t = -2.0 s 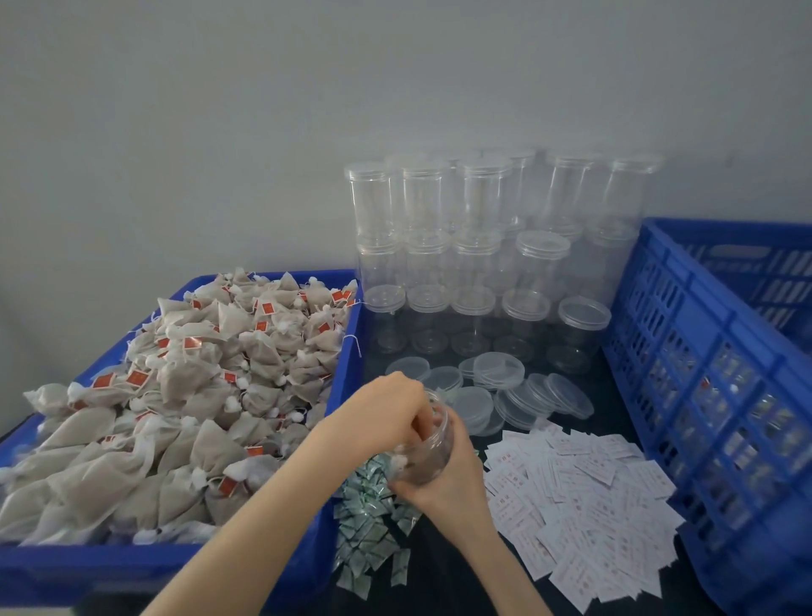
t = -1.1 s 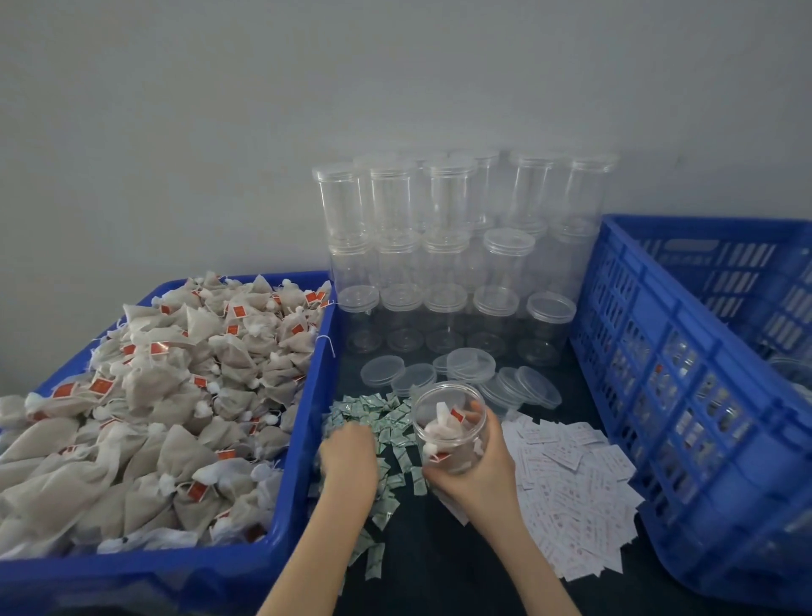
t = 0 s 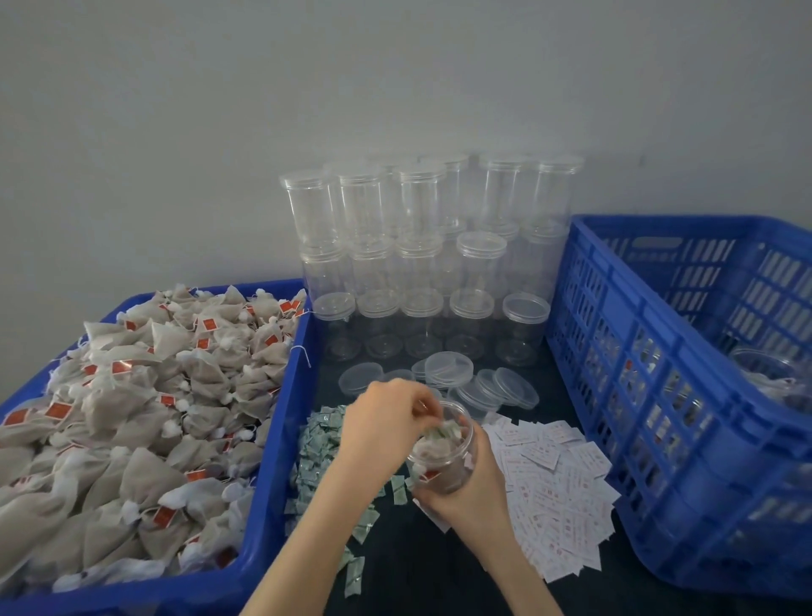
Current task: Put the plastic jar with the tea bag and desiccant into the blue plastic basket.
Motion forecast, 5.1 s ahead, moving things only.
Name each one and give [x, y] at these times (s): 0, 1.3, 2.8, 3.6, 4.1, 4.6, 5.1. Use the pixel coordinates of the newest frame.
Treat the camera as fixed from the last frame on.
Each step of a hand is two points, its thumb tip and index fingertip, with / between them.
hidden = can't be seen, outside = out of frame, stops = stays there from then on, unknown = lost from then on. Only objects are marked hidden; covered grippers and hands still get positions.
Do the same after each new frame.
clear plastic jar: [441, 451] [561, 428] [538, 417] [509, 368] [665, 197] [747, 242] [731, 284]
small green desiccant packet: [447, 431] [567, 429] [536, 420] hidden hidden hidden hidden
white printed paper slip: hidden [501, 441] [542, 447] [518, 391] [674, 215] [754, 250] [737, 298]
tea bag with red tag: [434, 448] [546, 422] [521, 411] [491, 338] [636, 183] [734, 232] hidden
left hand: [439, 416]/[441, 415] [490, 459]/[491, 448] [541, 445]/[517, 358] [531, 375]/[487, 304] [584, 320]/[572, 264] [595, 347]/[622, 336] [574, 338]/[603, 330]
right hand: [406, 494]/[445, 416] [516, 468]/[569, 403] [490, 464]/[542, 392] [454, 347]/[490, 293] [625, 122]/[658, 121] [713, 204]/[749, 219] [710, 253]/[750, 276]

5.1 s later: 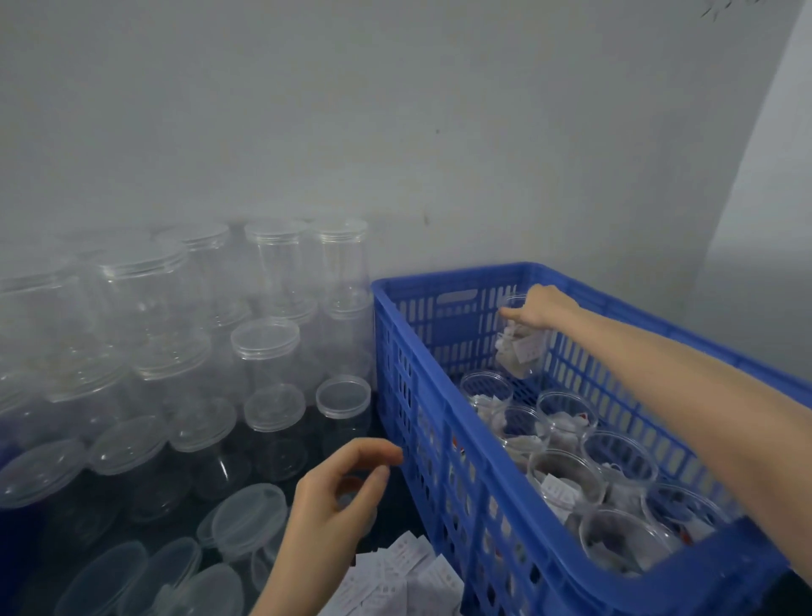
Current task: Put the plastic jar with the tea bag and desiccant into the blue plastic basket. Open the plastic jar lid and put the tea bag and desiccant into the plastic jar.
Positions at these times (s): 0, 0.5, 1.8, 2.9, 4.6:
clear plastic jar: [521, 340] [530, 380] [523, 394] stops
clear plastic jar: [270, 361] [270, 361] [270, 361] [273, 363] outside
clear round jar lid: [265, 337] [265, 337] [265, 337] [270, 335] outside
white printed paper slip: [529, 347] [539, 389] hidden hidden hidden
left hand: [381, 467]/[407, 460] [377, 477]/[405, 468] [305, 477]/[327, 469] [188, 548]/[207, 539] outside/[71, 609]
right hand: [499, 308]/[533, 324] [504, 358]/[532, 350] [431, 321]/[458, 333] [247, 382]/[304, 339] outside

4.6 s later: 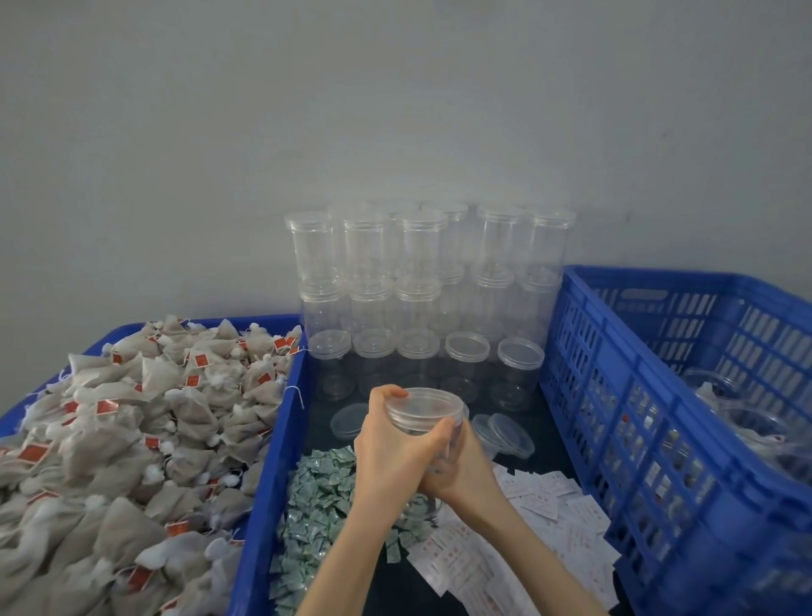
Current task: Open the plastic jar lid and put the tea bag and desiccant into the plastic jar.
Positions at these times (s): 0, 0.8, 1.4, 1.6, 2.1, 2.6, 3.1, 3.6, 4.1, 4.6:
clear plastic jar: [425, 438] [434, 441] [441, 436] [419, 466] [428, 438] [429, 431] [420, 460] [435, 438] [433, 442] [454, 451]
clear round jar lid: [425, 406] [438, 400] [447, 396] [423, 411] [428, 399] [426, 396] [419, 416] [434, 406] [428, 409] [404, 399]
left hand: [454, 423]/[412, 387] [451, 429]/[415, 359] [440, 421]/[409, 354] [436, 433]/[416, 350] [452, 421]/[407, 355] [460, 407]/[408, 361] [440, 444]/[410, 365] [467, 435]/[396, 365] [464, 410]/[399, 381] [393, 364]/[406, 394]
right hand: [386, 483]/[396, 457] [406, 475]/[439, 400] [414, 470]/[450, 402] [409, 495]/[419, 419] [391, 470]/[431, 404] [388, 460]/[430, 390] [400, 498]/[420, 425] [405, 461]/[443, 410] [398, 465]/[442, 410] [416, 479]/[474, 418]

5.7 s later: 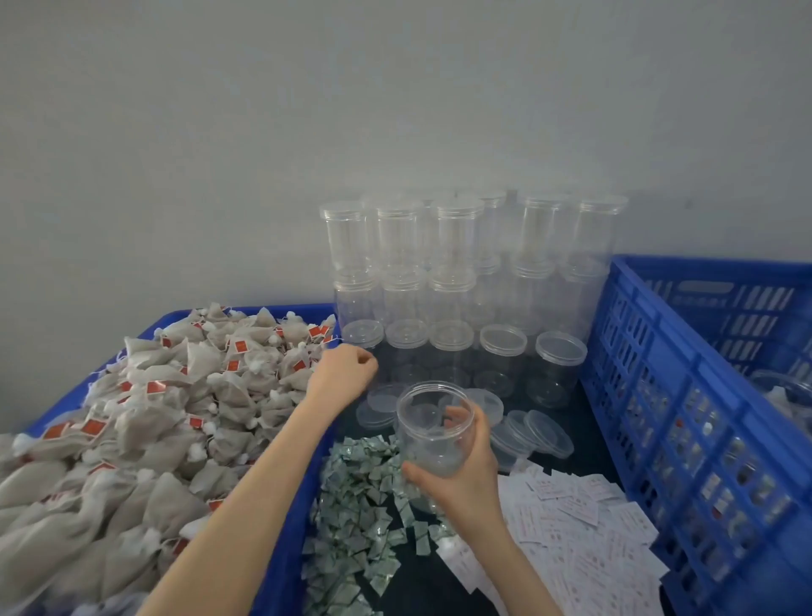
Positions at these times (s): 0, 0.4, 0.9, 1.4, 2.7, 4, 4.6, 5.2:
clear plastic jar: [435, 442] [385, 472] [360, 499] [350, 505] [338, 503] [345, 497] [351, 490] [347, 487]
tea bag with red tag: hidden hidden [287, 462] [277, 419] [337, 539] [333, 534] hidden hidden
tea bag with red tag: hidden hidden hidden hidden [267, 531] [357, 520] [366, 510] [361, 506]
tea bag with red tag: hidden hidden hidden hidden hidden hidden [288, 420] [270, 346]
left hand: [368, 361]/[368, 381] [275, 454]/[275, 440] [283, 470]/[281, 464] [287, 415]/[291, 399] [272, 544]/[280, 529] [291, 418]/[304, 414] [282, 422]/[290, 416] [259, 339]/[284, 337]
right hand: [397, 471]/[451, 397] [348, 515]/[395, 426] [325, 543]/[372, 452] [310, 551]/[361, 449] [304, 561]/[347, 457] [312, 551]/[354, 450] [316, 536]/[362, 442] [312, 537]/[359, 440]

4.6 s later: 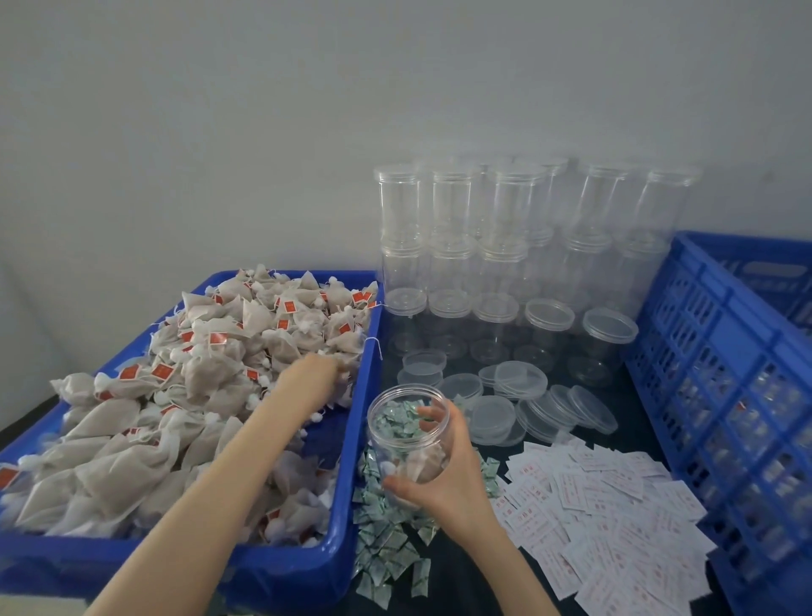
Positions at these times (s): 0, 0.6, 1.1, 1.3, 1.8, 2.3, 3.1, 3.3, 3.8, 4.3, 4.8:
tea bag with red tag: [337, 378] [343, 299] [393, 364] [398, 409] [410, 459] [407, 453] hidden hidden hidden hidden hidden
tea bag with red tag: hidden [255, 317] [255, 317] [255, 317] [255, 317] [261, 320] [405, 421] [412, 446] [413, 451] [417, 451] [428, 452]
left hand: [332, 379]/[339, 375] [332, 292]/[358, 290] [386, 357]/[411, 364] [394, 397]/[416, 412] [354, 365]/[365, 362] [280, 358]/[284, 332] [401, 396]/[422, 396] [414, 437]/[433, 442] [358, 335]/[374, 337] [338, 463]/[339, 467] [328, 439]/[336, 434]

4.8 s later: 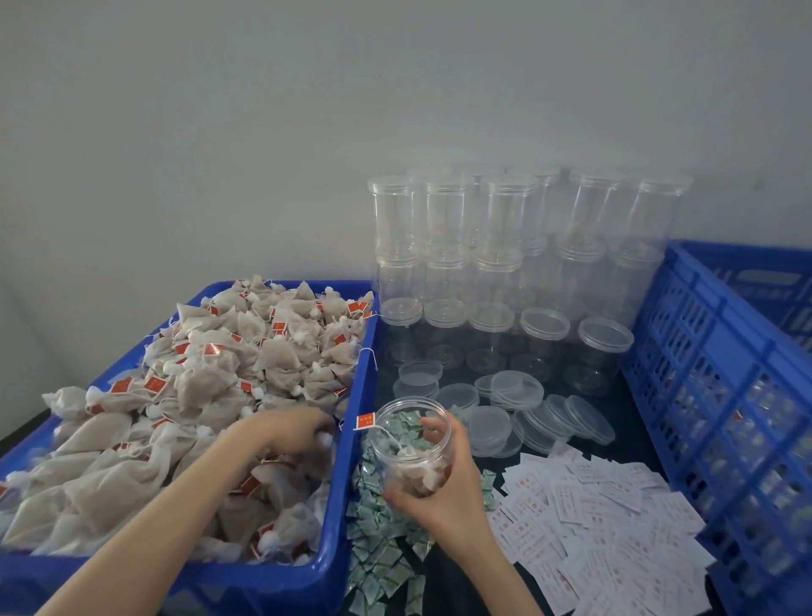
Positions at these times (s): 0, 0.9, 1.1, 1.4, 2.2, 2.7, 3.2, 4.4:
clear plastic jar: [414, 451] [428, 461] [435, 457] [442, 459] [515, 449] [520, 456] [527, 467] [641, 474]
tea bag with red tag: [317, 447] [439, 449] [445, 448] [451, 448] [527, 444] [531, 451] [537, 458] [663, 475]
small green desiccant packet: hidden hidden hidden hidden hidden [421, 421] [524, 443] [636, 464]
left hand: [321, 453]/[330, 448] [437, 444]/[452, 444] [431, 416]/[456, 404] [430, 429]/[443, 439] [416, 467]/[422, 458] [405, 447]/[422, 424] [526, 437]/[530, 444] [565, 472]/[565, 479]
right hand: [378, 497]/[418, 420] [383, 502]/[436, 415] [391, 500]/[441, 420] [401, 502]/[453, 418] [480, 492]/[527, 417] [481, 503]/[530, 427] [485, 503]/[534, 431] [590, 514]/[652, 446]

